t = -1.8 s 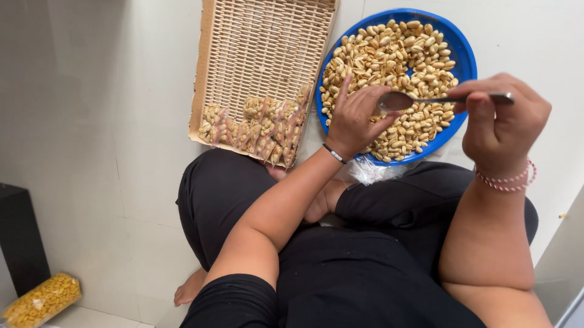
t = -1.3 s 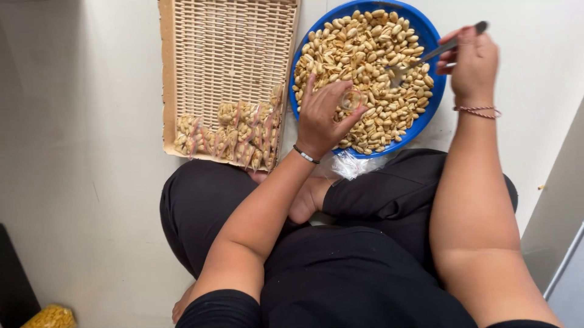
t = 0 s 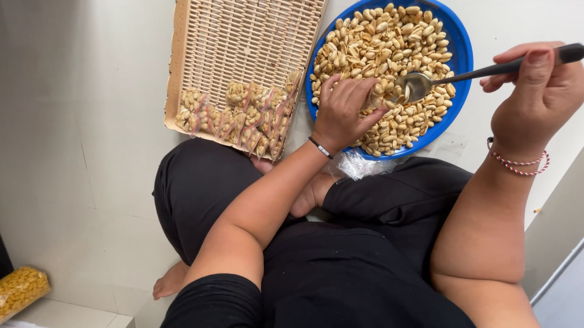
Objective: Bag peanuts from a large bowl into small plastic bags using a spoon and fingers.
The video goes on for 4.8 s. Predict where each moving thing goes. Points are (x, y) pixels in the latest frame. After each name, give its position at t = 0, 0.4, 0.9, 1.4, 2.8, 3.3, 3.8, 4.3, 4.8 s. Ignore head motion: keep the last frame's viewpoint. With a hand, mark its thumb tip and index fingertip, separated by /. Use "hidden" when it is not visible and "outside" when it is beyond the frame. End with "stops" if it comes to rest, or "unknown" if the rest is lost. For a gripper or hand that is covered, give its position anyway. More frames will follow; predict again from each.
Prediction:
metal spoon: (479, 73) (484, 73) (476, 78) (452, 84) (441, 82) (446, 83) stops
small clear zip bag of peanuts: (378, 95) (376, 97) (376, 97) (374, 101) (363, 113) (351, 118) (352, 106) (354, 113) (354, 112)
left hand: (387, 106)/(377, 81) (388, 109)/(379, 83) (386, 104)/(378, 80) (387, 106)/(382, 82) (371, 122)/(369, 98) (355, 123)/(350, 96) (352, 102)/(351, 81) (352, 107)/(352, 86) (352, 105)/(353, 97)
right hand: (542, 48)/(507, 56) (582, 41)/(536, 49) (548, 66)/(509, 65) (503, 66)/(467, 72) (461, 76)/(466, 96) (355, 128)/(360, 112) (352, 109)/(357, 99) (361, 104)/(358, 105) (360, 103)/(360, 103)

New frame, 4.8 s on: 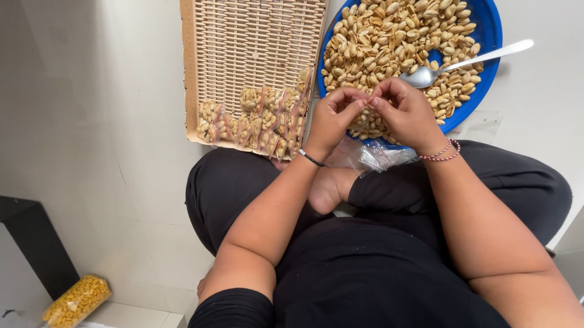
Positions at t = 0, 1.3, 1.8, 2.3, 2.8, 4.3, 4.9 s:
small clear zip bag of peanuts: (367, 107) (365, 106) (369, 109) (368, 109) (363, 103) (373, 92) (368, 101)
left hand: (364, 100)/(365, 91) (363, 98)/(363, 94) (370, 103)/(371, 97) (366, 103)/(369, 97) (357, 90)/(362, 89) (373, 102)/(367, 78) (373, 104)/(369, 90)
right hand: (372, 97)/(373, 97) (370, 105)/(372, 98) (372, 110)/(373, 107) (373, 109)/(374, 104) (374, 101)/(376, 100) (380, 104)/(379, 75) (372, 101)/(372, 96)

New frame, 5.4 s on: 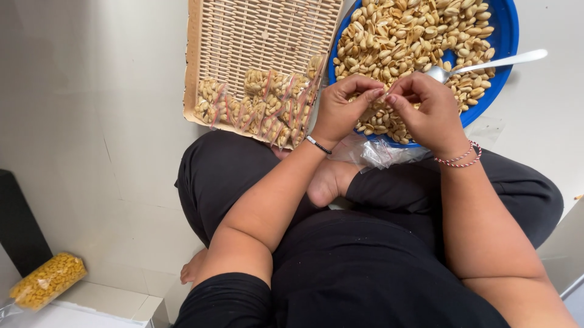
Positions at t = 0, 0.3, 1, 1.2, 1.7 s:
right hand: (389, 96)/(395, 98) (399, 85)/(402, 87) (390, 93)/(394, 93) (388, 98)/(391, 96) (392, 95)/(395, 92)

